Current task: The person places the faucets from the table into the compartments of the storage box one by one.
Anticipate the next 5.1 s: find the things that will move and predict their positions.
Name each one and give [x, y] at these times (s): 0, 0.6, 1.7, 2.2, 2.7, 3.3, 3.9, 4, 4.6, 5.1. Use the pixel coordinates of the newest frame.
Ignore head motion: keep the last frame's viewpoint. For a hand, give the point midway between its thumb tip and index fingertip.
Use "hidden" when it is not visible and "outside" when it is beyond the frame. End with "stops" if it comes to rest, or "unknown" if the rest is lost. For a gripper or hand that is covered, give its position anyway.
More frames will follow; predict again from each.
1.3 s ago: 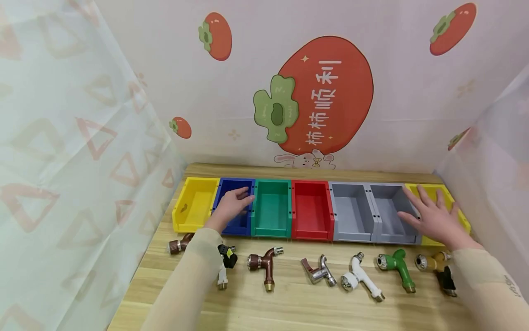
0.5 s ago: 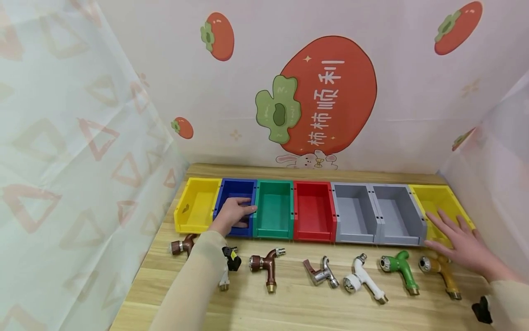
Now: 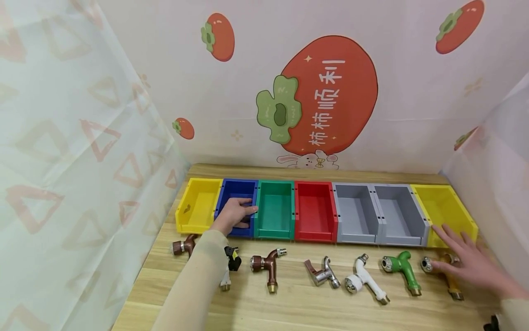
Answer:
gold faucet: [446, 266] [446, 266] [446, 266] [448, 267] [454, 264] [459, 250] [457, 238] [457, 236] [457, 222] [449, 215]
right hand: [430, 243] [435, 266] [436, 277] [433, 278] [439, 274] [441, 262] [442, 248] [441, 245] [441, 232] [434, 222]

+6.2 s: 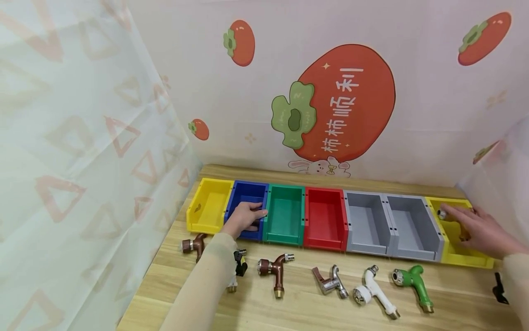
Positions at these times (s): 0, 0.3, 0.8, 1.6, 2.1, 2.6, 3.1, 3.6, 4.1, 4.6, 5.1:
gold faucet: [463, 222] [464, 227] [463, 228] [457, 228] [450, 227] stops
right hand: [445, 224] [446, 230] [447, 230] [442, 230] [450, 230] [455, 232] [451, 248] [436, 270] [419, 294] [406, 304] [403, 299]

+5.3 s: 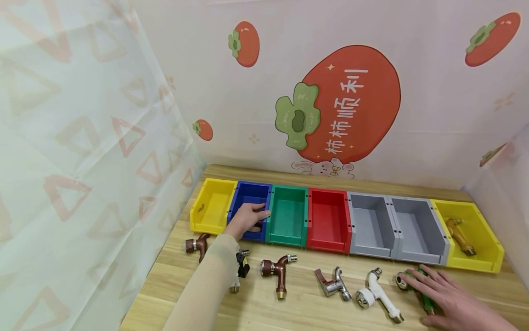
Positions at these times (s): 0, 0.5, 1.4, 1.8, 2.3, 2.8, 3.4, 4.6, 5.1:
green faucet: [419, 283] [420, 283] [423, 275] [426, 267] [427, 255] [427, 240] [423, 231] [420, 229] [414, 231]
right hand: [407, 301] [408, 301] [413, 295] [420, 283] [421, 270] [421, 255] [414, 246] [410, 238] [412, 239]

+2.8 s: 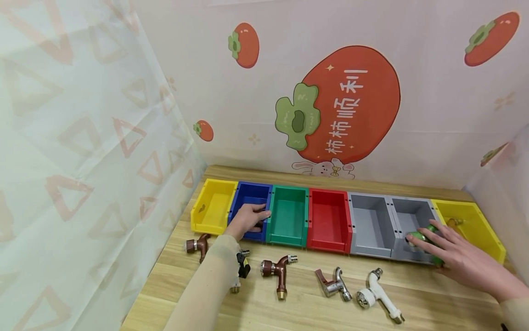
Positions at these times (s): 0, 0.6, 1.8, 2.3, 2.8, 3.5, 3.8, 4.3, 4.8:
green faucet: [427, 240] [423, 231] [421, 229] [415, 231] stops
right hand: [421, 255] [415, 246] [410, 238] [412, 239] [419, 247] [399, 274] [388, 292] [373, 304] [370, 314]

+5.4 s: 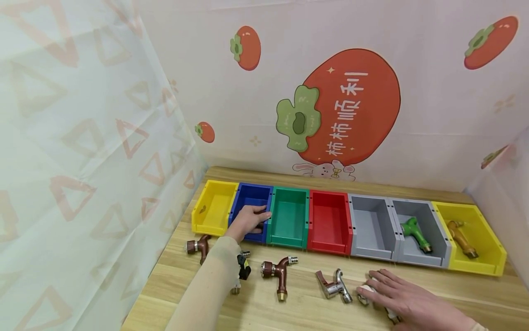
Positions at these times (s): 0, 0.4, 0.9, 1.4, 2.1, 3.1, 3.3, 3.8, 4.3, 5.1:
long white faucet: [378, 295] [378, 291] [381, 279] [382, 266] [382, 247] [378, 237] [376, 236] [376, 233] [376, 231] [373, 228]
right hand: [368, 312] [368, 309] [370, 297] [371, 285] [373, 266] [369, 254] [368, 252] [368, 248] [367, 243] [365, 239]

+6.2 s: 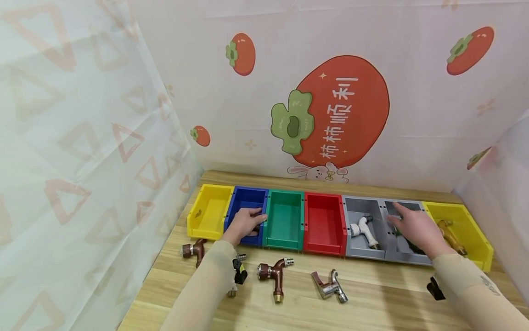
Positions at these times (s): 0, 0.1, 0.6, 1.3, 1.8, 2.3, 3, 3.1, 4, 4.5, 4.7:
chrome lever faucet: [330, 288] [330, 288] [330, 288] [330, 288] [330, 288] [330, 288] [330, 288] [330, 288] [330, 281] [330, 278] [330, 275]
left hand: [261, 213] [261, 213] [261, 211] [307, 232] [328, 278] [337, 293] [345, 301] [346, 300] [339, 297] [334, 294] [334, 291]
right hand: [389, 214] [391, 217] [386, 228] stops

